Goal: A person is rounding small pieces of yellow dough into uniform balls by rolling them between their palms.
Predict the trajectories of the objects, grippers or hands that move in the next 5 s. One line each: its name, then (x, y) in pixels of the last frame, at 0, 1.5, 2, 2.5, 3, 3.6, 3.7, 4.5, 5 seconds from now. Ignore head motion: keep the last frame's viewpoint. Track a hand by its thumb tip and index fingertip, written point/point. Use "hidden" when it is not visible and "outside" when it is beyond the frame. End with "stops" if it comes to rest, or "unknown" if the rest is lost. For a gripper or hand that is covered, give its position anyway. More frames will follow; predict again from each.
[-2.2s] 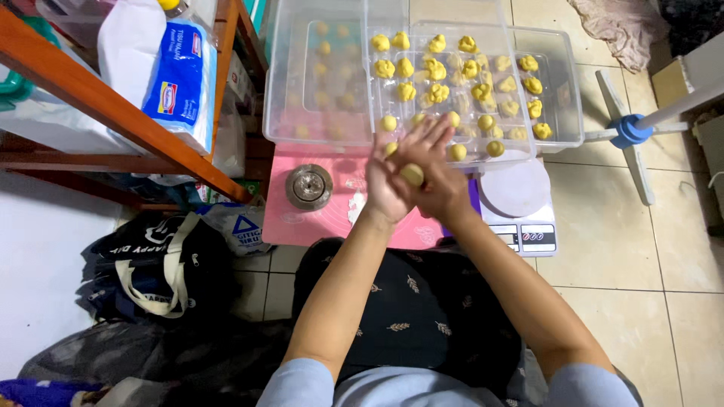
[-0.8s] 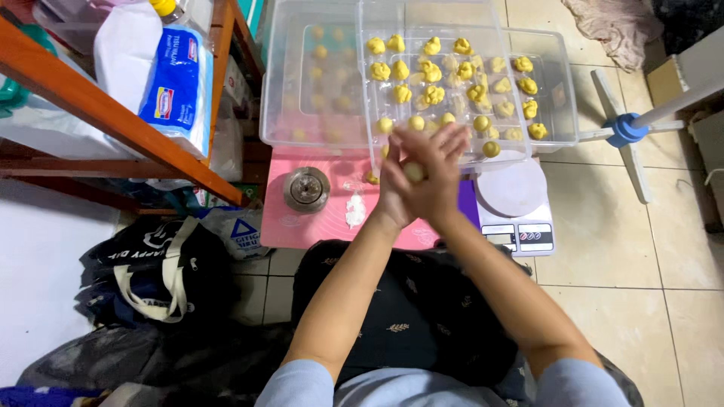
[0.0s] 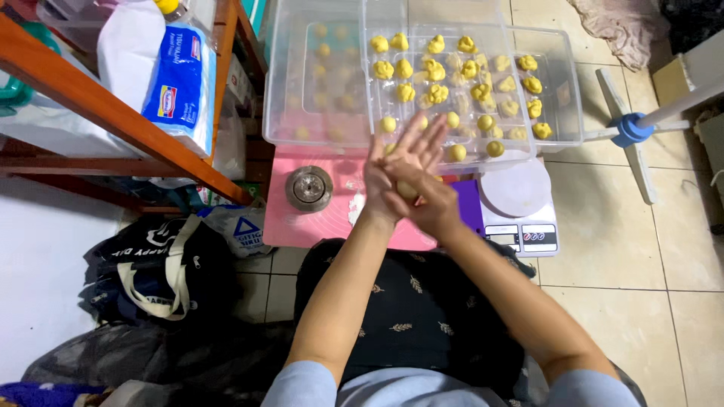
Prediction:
yellow dough ball: (406, 190) (408, 165) (406, 177) (415, 171) (407, 178) (403, 187) (420, 165) (396, 167) (408, 166)
left hand: (371, 129)/(427, 110) (383, 127)/(444, 110) (371, 127)/(426, 107) (395, 126)/(455, 117) (371, 130)/(425, 108) (381, 127)/(433, 111) (385, 133)/(436, 114) (365, 118)/(421, 99) (381, 117)/(425, 90)
right hand: (387, 179)/(396, 157) (374, 179)/(381, 155) (386, 173)/(394, 154) (383, 185)/(389, 163) (388, 176)/(399, 153) (385, 180)/(389, 159) (386, 178)/(393, 155) (442, 134)/(446, 109) (401, 183)/(405, 148)

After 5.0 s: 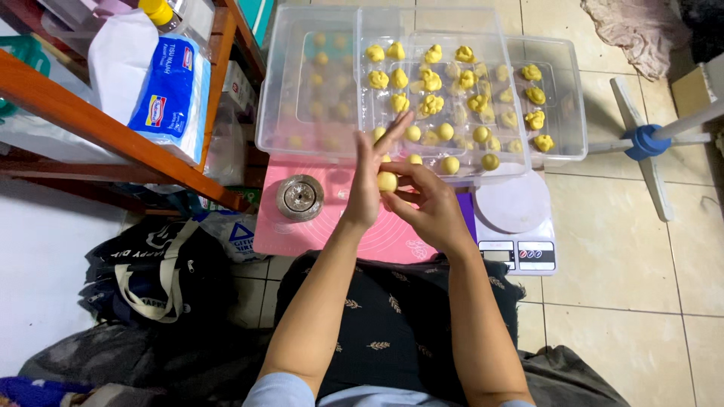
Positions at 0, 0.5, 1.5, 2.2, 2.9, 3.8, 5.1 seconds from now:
yellow dough ball: (387, 182) (420, 154) (420, 158) (417, 166) (419, 157) (415, 156) (414, 147)
left hand: (352, 135)/(404, 106) (403, 147)/(419, 145) (416, 146)/(428, 142) (411, 140)/(432, 153) (411, 141)/(421, 131) (415, 145)/(425, 134) (370, 137)/(393, 114)
right hand: (383, 199)/(387, 163) (412, 169)/(426, 136) (464, 154)/(456, 122) (424, 156)/(421, 150) (425, 154)/(430, 149) (420, 156)/(426, 151) (415, 155)/(422, 138)

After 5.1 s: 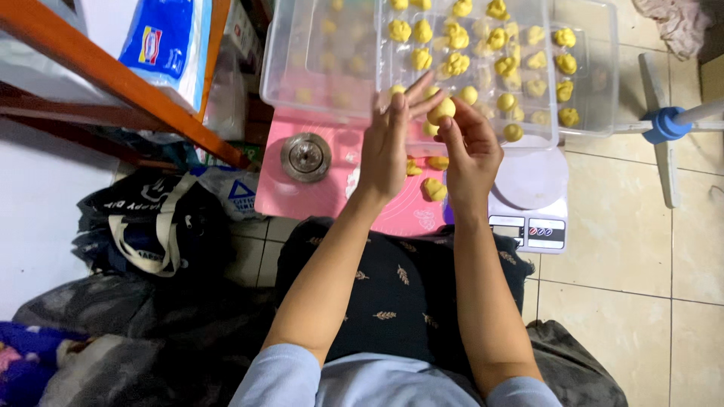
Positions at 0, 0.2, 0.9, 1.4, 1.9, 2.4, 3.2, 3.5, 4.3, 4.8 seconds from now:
yellow dough ball: (441, 110) (373, 149) hidden hidden (384, 58) (396, 64) (402, 62) stops
yellow dough piece: (421, 59) (421, 59) (421, 59) (421, 59) (421, 59) (421, 59) (421, 59) (424, 62) (372, 77) hidden
left hand: (401, 92)/(425, 68) (309, 74)/(345, 41) (305, 43)/(329, 25) (308, 40)/(329, 22) (267, 27)/(280, 29) (285, 16)/(289, 22) (308, 18)/(315, 18) (316, 24)/(326, 20) (351, 39)/(394, 20) (374, 80)/(426, 68)
right hand: (442, 119)/(451, 100) (382, 151)/(377, 139) (358, 182)/(362, 186) (359, 182)/(361, 182) (383, 61)/(384, 52) (399, 75)/(396, 60) (411, 42)/(409, 37) (420, 63)/(416, 49) (395, 77)/(396, 55) (370, 124)/(362, 109)

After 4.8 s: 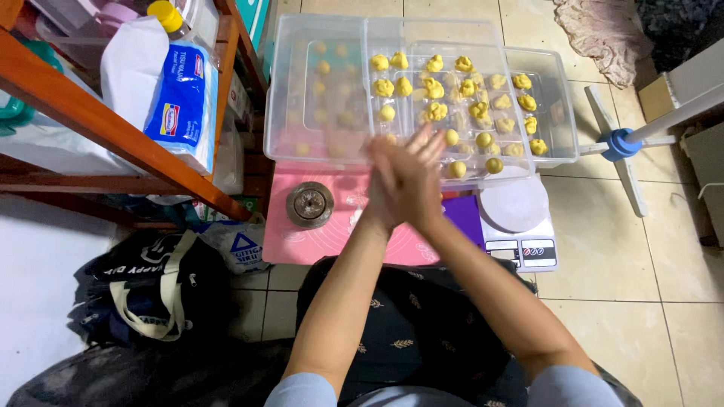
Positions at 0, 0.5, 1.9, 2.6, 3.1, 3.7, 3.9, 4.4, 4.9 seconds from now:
yellow dough piece: hidden hidden hidden hidden hidden (430, 185) (414, 197) (418, 197) (420, 187)
left hand: (375, 133)/(417, 120) (377, 144)/(431, 134) (383, 144)/(439, 135) (381, 147)/(436, 133) (392, 145)/(449, 139) (363, 147)/(419, 128) (367, 147)/(421, 130) (397, 149)/(452, 138) (383, 145)/(440, 134)
right hand: (375, 171)/(367, 159) (397, 183)/(396, 169) (394, 191)/(397, 179) (392, 196)/(396, 177) (391, 188)/(398, 167) (394, 189)/(407, 159) (393, 193)/(404, 166) (389, 202)/(397, 178) (395, 191)/(406, 163)

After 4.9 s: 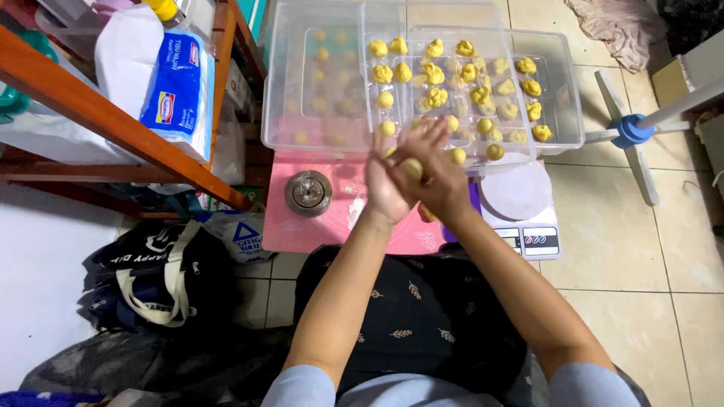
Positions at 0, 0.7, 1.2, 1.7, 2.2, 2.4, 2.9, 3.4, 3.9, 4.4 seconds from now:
yellow dough piece: (411, 170) (420, 162) (400, 191) (418, 169) (404, 185) (406, 176) (413, 172) (405, 184) (418, 166) (395, 191)
left hand: (376, 128)/(433, 116) (365, 133)/(418, 110) (370, 126)/(428, 110) (369, 132)/(425, 112) (373, 134)/(431, 107) (385, 129)/(444, 117) (376, 131)/(433, 118) (366, 135)/(419, 112) (370, 133)/(424, 117) (363, 137)/(421, 112)
right hand: (389, 176)/(400, 146) (385, 165)/(396, 143) (380, 190)/(393, 163) (388, 170)/(396, 143) (384, 179)/(394, 154) (379, 184)/(389, 159) (389, 178)/(399, 152) (385, 179)/(395, 151) (390, 172)/(399, 147) (377, 190)/(386, 165)

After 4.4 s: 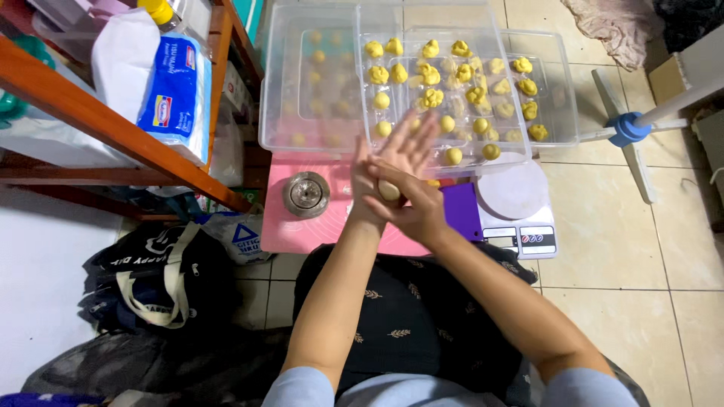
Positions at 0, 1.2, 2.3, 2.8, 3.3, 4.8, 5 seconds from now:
yellow dough piece: (389, 190) (396, 175) (393, 189) (397, 166) (379, 172) (421, 155) (418, 149)
left hand: (356, 136)/(414, 112) (374, 134)/(431, 114) (367, 133)/(424, 119) (367, 130)/(425, 116) (331, 123)/(395, 100) (412, 130)/(428, 137) (416, 133)/(425, 127)
right hand: (371, 189)/(380, 164) (367, 188)/(374, 161) (372, 188)/(377, 166) (362, 188)/(369, 161) (400, 171)/(406, 137) (427, 150)/(430, 143) (448, 142)/(448, 123)

